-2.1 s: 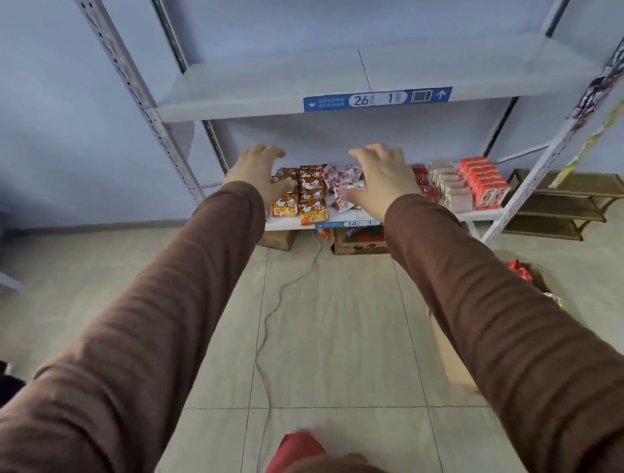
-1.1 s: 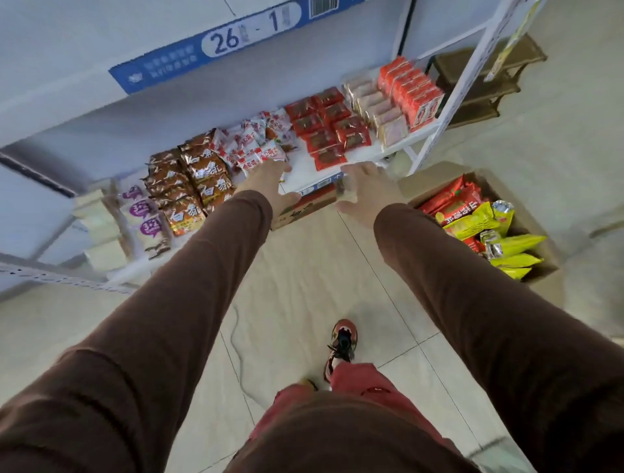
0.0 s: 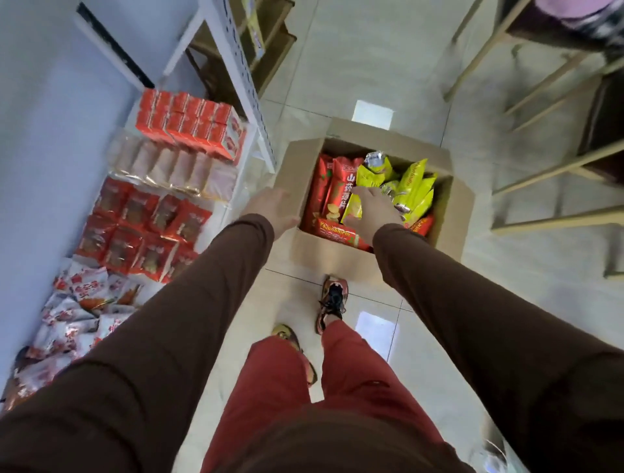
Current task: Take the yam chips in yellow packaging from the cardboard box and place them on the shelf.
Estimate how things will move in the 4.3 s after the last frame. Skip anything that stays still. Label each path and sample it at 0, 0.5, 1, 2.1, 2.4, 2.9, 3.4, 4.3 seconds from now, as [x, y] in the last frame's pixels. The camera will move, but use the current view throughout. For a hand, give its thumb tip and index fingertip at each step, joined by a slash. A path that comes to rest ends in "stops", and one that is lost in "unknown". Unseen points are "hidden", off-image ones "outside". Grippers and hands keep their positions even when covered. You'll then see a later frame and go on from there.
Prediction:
yellow yam chips bag: [364, 185] [364, 185] [364, 185] [346, 181] [306, 181] [144, 266] outside hidden
yellow yam chips bag: [409, 183] [409, 183] [409, 183] [396, 174] [369, 167] [234, 231] hidden hidden
left hand: [297, 219]/[285, 194] [342, 186]/[335, 171] [360, 201]/[347, 190] [362, 195]/[345, 196] [324, 217]/[306, 207] [215, 325]/[159, 307] outside unknown
right hand: [345, 218]/[354, 190] [396, 187]/[413, 179] [410, 179]/[425, 185] [388, 164]/[396, 160] [361, 164]/[372, 150] [230, 264]/[224, 201] unknown

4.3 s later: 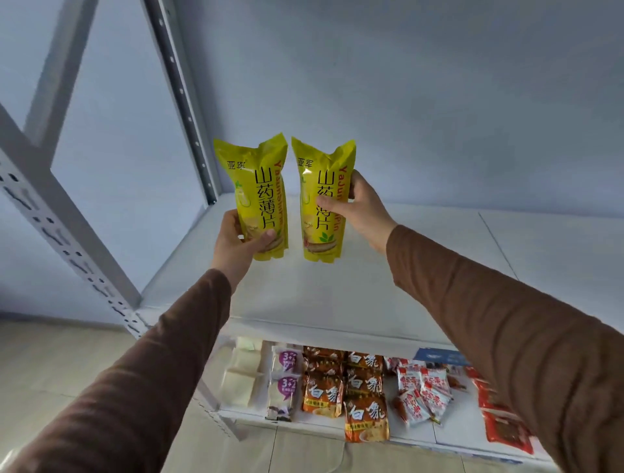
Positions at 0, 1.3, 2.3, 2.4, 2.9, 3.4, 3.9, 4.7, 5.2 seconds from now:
yellow yam chips bag: [257, 198] [242, 168] [241, 167] [241, 167] [241, 167] [241, 167] hidden hidden hidden
yellow yam chips bag: [323, 200] [276, 163] [277, 161] [277, 161] [277, 161] [277, 161] hidden hidden hidden
left hand: [273, 231]/[253, 216] [242, 185]/[227, 176] [237, 212]/[225, 193] [242, 217]/[231, 196] [294, 230]/[293, 204] [417, 293]/[424, 258] outside outside outside
right hand: [318, 199]/[330, 181] [268, 160]/[283, 153] [274, 177]/[296, 158] [277, 184]/[299, 162] [335, 209]/[348, 184] [466, 296]/[491, 261] outside outside outside

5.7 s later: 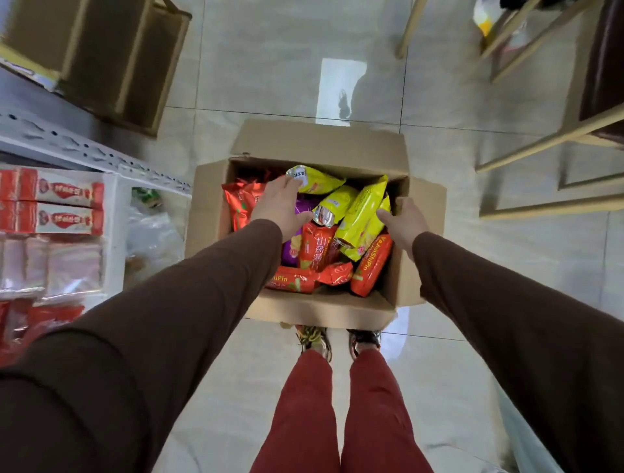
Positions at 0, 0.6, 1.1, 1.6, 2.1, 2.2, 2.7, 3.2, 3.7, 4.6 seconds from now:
yellow yam chips bag: [314, 179] [325, 186] [323, 197] [311, 225] [310, 231] [311, 232] [310, 230] [313, 225] [274, 245] hidden
yellow yam chips bag: [361, 210] [361, 210] [362, 217] [364, 222] [362, 227] [360, 226] [359, 238] [367, 237] [336, 233] hidden
left hand: [312, 213]/[297, 180] [323, 184]/[307, 166] [327, 223]/[305, 201] [322, 249]/[301, 236] [313, 241]/[295, 231] [315, 243]/[298, 232] [314, 248]/[291, 228] [322, 256]/[292, 227] [290, 268]/[270, 260] unknown
right hand: [378, 209]/[397, 200] [369, 198]/[383, 197] [355, 196]/[378, 202] [358, 209]/[370, 204] [367, 208]/[359, 212] [363, 208]/[356, 217] [348, 212]/[366, 217] [357, 209]/[360, 215] [319, 208]/[327, 206] unknown

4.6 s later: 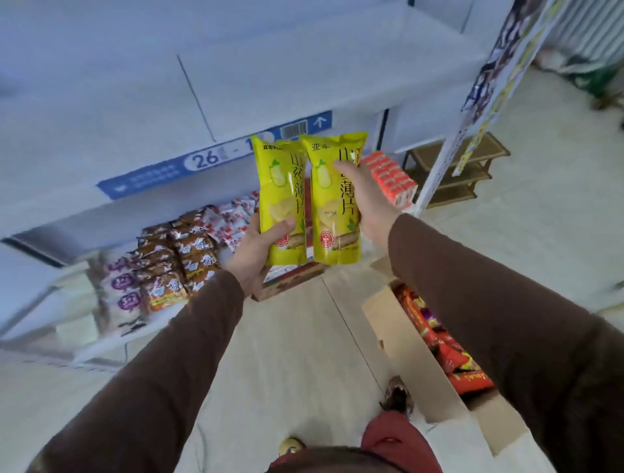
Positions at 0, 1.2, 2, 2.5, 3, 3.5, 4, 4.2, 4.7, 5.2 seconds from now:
yellow yam chips bag: [282, 200] outside outside outside outside outside outside outside hidden hidden
yellow yam chips bag: [335, 198] outside outside outside outside outside outside outside outside hidden
left hand: [295, 224]/[290, 215] outside outside outside outside outside outside outside [142, 165]/[141, 131] [344, 228]/[350, 198]
right hand: [329, 158]/[339, 161] outside outside outside outside outside outside outside [183, 162]/[196, 128] [370, 243]/[387, 215]

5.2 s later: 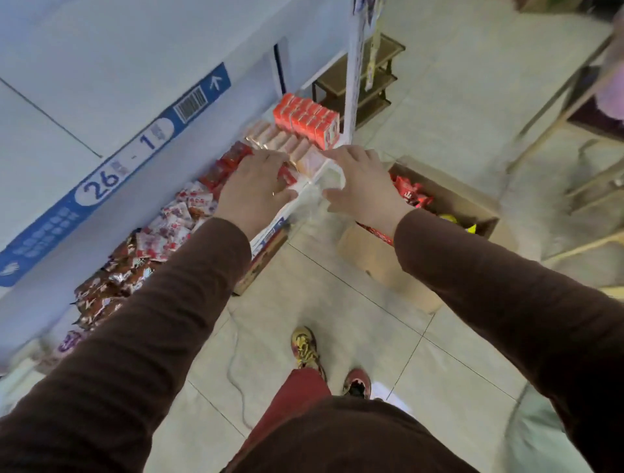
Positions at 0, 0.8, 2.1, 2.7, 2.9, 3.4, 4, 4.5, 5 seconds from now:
yellow yam chips bag: hidden [443, 223] [443, 223] [434, 222] [434, 215] [415, 192] [306, 187] [118, 302] outside
yellow yam chips bag: hidden [469, 226] [469, 226] [455, 226] [463, 218] [461, 185] [362, 153] [170, 241] outside
left hand: [294, 191]/[285, 157] [432, 187]/[428, 169] [457, 227]/[444, 213] [439, 224]/[427, 216] [437, 216]/[430, 218] [424, 181]/[419, 194] [323, 205]/[317, 200] [162, 329]/[136, 314] outside
right hand: [326, 194]/[330, 157] [455, 203]/[464, 190] [462, 235]/[463, 243] [448, 220]/[449, 238] [452, 217]/[453, 224] [449, 180]/[453, 184] [348, 139]/[350, 134] [140, 227]/[139, 195] outside

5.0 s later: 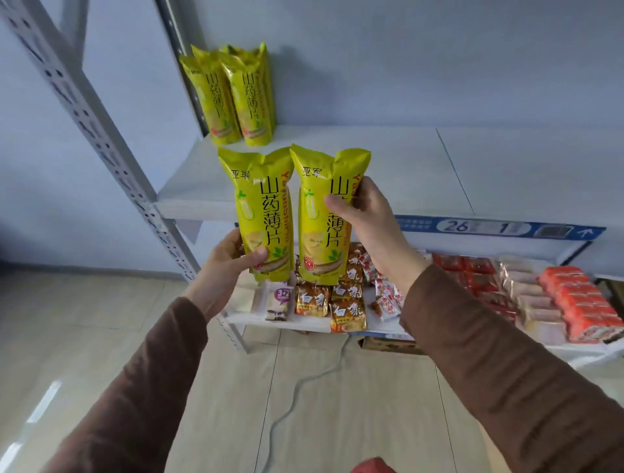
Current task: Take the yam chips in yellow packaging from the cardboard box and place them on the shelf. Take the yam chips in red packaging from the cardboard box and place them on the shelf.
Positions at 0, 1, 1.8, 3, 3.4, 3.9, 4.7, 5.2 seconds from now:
yellow yam chips bag: [262, 214] [203, 118] [208, 112] [208, 110] [208, 110] [208, 110] hidden hidden
yellow yam chips bag: [327, 215] [250, 118] [241, 112] [240, 112] [241, 110] [241, 110] hidden hidden
left hand: [267, 252]/[265, 233] [205, 144]/[199, 137] [210, 136]/[205, 126] [207, 150]/[200, 132] [229, 161]/[228, 142] [304, 169]/[309, 148] [556, 342]/[568, 316] outside
right hand: [325, 197]/[335, 183] [244, 105]/[260, 98] [233, 102]/[250, 94] [240, 113]/[258, 100] [256, 123]/[275, 104] [342, 163]/[361, 145] [614, 369]/outside outside

